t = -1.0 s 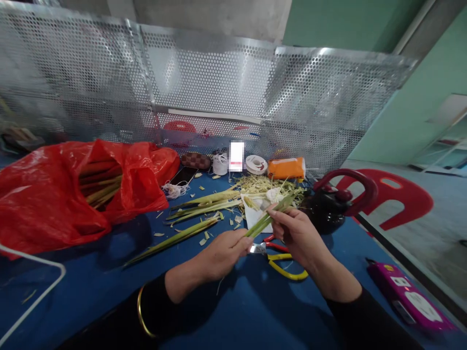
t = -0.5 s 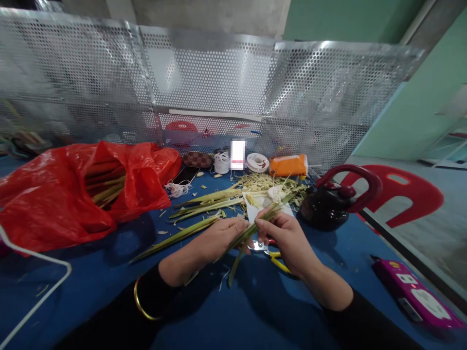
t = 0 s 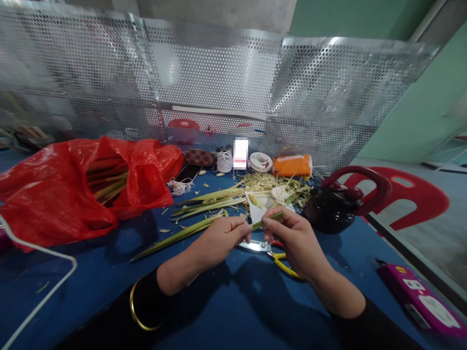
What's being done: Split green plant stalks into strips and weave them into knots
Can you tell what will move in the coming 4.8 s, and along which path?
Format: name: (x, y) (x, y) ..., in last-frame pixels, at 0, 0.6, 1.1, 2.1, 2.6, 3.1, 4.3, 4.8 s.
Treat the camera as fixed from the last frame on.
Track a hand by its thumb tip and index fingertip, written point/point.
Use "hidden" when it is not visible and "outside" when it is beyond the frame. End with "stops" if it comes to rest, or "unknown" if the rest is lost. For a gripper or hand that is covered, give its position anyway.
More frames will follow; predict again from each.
bunch of split green stalk strips: (254, 227) (252, 232) (250, 233) (227, 235) (232, 239) (228, 247) (230, 245) (233, 231)
thin white thread: hidden hidden hidden hidden hidden (307, 235) (289, 230) (259, 210)
scissors with red and yellow handles: (276, 255) (276, 255) (276, 255) (278, 256) (269, 262) stops
left hand: (253, 225)/(249, 244) (254, 233)/(247, 241) (253, 234)/(249, 243) (250, 216)/(246, 225) (253, 226)/(250, 233) (252, 226)/(250, 234) (246, 222)/(251, 229) (254, 204)/(251, 214)
right hand: (263, 219)/(265, 220) (256, 227)/(256, 228) (258, 229)/(256, 228) (310, 273)/(310, 271) (298, 237)/(302, 244) (310, 226)/(315, 233) (298, 225)/(303, 233) (260, 210)/(268, 214)

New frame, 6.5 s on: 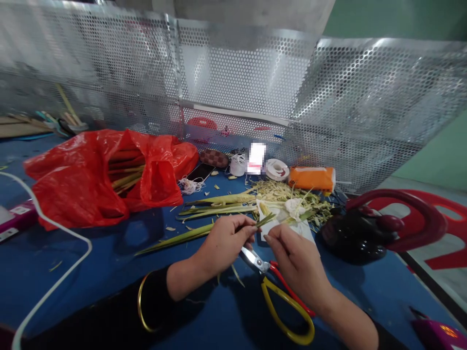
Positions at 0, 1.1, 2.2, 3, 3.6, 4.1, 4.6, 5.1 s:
bunch of split green stalk strips: (252, 229) (263, 261) (255, 234) (259, 255) (263, 231) (250, 233) (252, 235) (268, 244)
thin white thread: (263, 236) (269, 248) (257, 241) hidden hidden hidden hidden hidden
left hand: (257, 227)/(260, 231) (267, 263)/(269, 267) (262, 232)/(258, 235) (265, 262)/(267, 271) (266, 233)/(263, 240) (261, 226)/(257, 230) (252, 233)/(259, 237) (267, 248)/(269, 250)
right hand: (269, 237)/(273, 249) (267, 240)/(278, 253) (261, 258)/(259, 275) (272, 240)/(272, 255) (266, 230)/(273, 244) (267, 245)/(266, 258) (261, 250)/(260, 265) (270, 224)/(271, 236)

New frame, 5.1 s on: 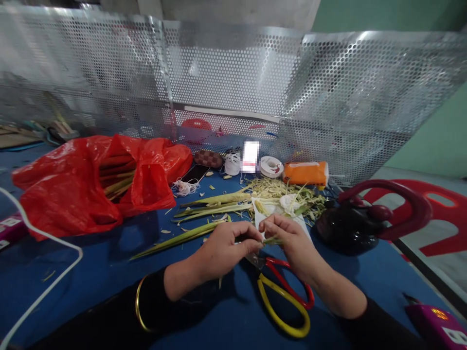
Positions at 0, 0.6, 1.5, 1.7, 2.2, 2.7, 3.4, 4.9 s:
bunch of split green stalk strips: (261, 242) (248, 227) (257, 259) (264, 262) (231, 253) (233, 255) (236, 258) (232, 259)
thin white thread: hidden hidden (259, 245) (264, 247) (251, 232) hidden hidden (253, 233)
left hand: (260, 246)/(262, 248) (253, 227)/(254, 229) (251, 258)/(259, 263) (263, 264)/(266, 265) (255, 227)/(251, 233) (258, 234)/(252, 238) (254, 233)/(253, 232) (252, 228)/(248, 227)
right hand: (263, 222)/(264, 234) (258, 246)/(255, 256) (263, 235)/(269, 249) (259, 232)/(268, 244) (261, 243)/(259, 254) (260, 242)/(258, 258) (250, 243)/(246, 249) (258, 233)/(262, 245)

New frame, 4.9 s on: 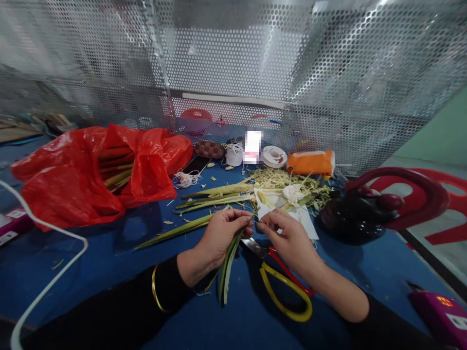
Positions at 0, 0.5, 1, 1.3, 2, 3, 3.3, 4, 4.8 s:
bunch of split green stalk strips: (233, 248) (234, 251) (235, 250) (239, 257) (242, 262) (245, 267) stops
thin white thread: (255, 223) (255, 222) (255, 225) (255, 227) (254, 231) (255, 237) (256, 237) (254, 226) (252, 232)
left hand: (254, 218)/(250, 217) (257, 223)/(253, 226) (253, 219)/(250, 222) (258, 221)/(252, 227) (252, 235)/(256, 236) (258, 230)/(253, 233) (258, 230)/(254, 230) (259, 236)/(256, 234) (247, 230)/(256, 229)
right hand: (260, 223)/(264, 234) (260, 222)/(263, 234) (258, 223)/(256, 229) (257, 224)/(255, 232) (254, 224)/(258, 234) (255, 237)/(256, 243) (259, 234)/(260, 238) (261, 227)/(254, 222) (254, 232)/(251, 235)

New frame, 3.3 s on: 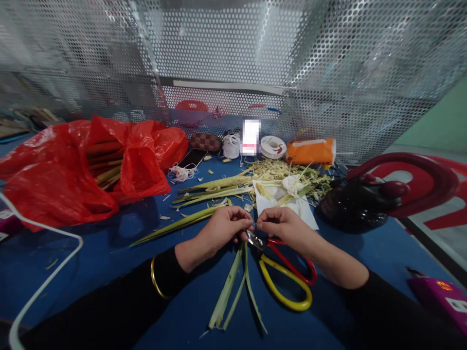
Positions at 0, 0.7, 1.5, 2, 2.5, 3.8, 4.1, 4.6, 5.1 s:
thin white thread: (255, 229) (252, 219) (250, 225) (252, 225) (252, 221) (249, 226) (249, 226) (251, 221) (249, 226)
left hand: (256, 222)/(252, 222) (257, 229)/(254, 227) (245, 223)/(254, 221) (248, 221)/(256, 224) (248, 215)/(249, 222) (246, 218)/(249, 222) (246, 219)/(250, 223) (246, 218)/(249, 223) (242, 216)/(243, 222)
right hand: (257, 227)/(258, 231) (259, 219)/(252, 215) (252, 224)/(249, 228) (256, 224)/(260, 229) (258, 220)/(263, 228) (253, 224)/(252, 228) (254, 223)/(256, 227) (257, 221)/(262, 227) (254, 223)/(262, 229)

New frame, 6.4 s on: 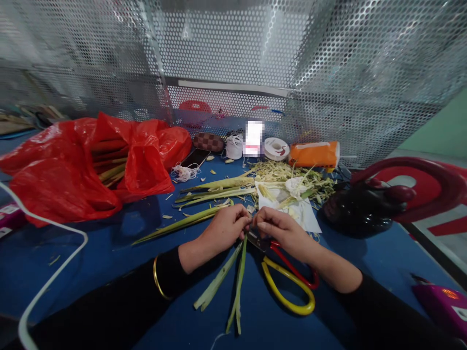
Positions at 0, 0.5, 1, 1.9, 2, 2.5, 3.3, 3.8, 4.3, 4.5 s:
left hand: (250, 221)/(249, 225) (250, 227)/(254, 229) (259, 231)/(255, 234) (258, 224)/(252, 224) (257, 224)/(252, 224) (259, 224)/(252, 224) (260, 224)/(252, 224) (260, 228)/(252, 225) (254, 228)/(257, 219) (254, 229)/(256, 220)
right hand: (257, 223)/(263, 231) (258, 220)/(265, 230) (258, 217)/(260, 223) (262, 225)/(265, 232) (262, 223)/(263, 227) (259, 226)/(262, 232) (259, 227)/(262, 232) (261, 231)/(263, 239) (265, 226)/(252, 200) (265, 221)/(254, 212)

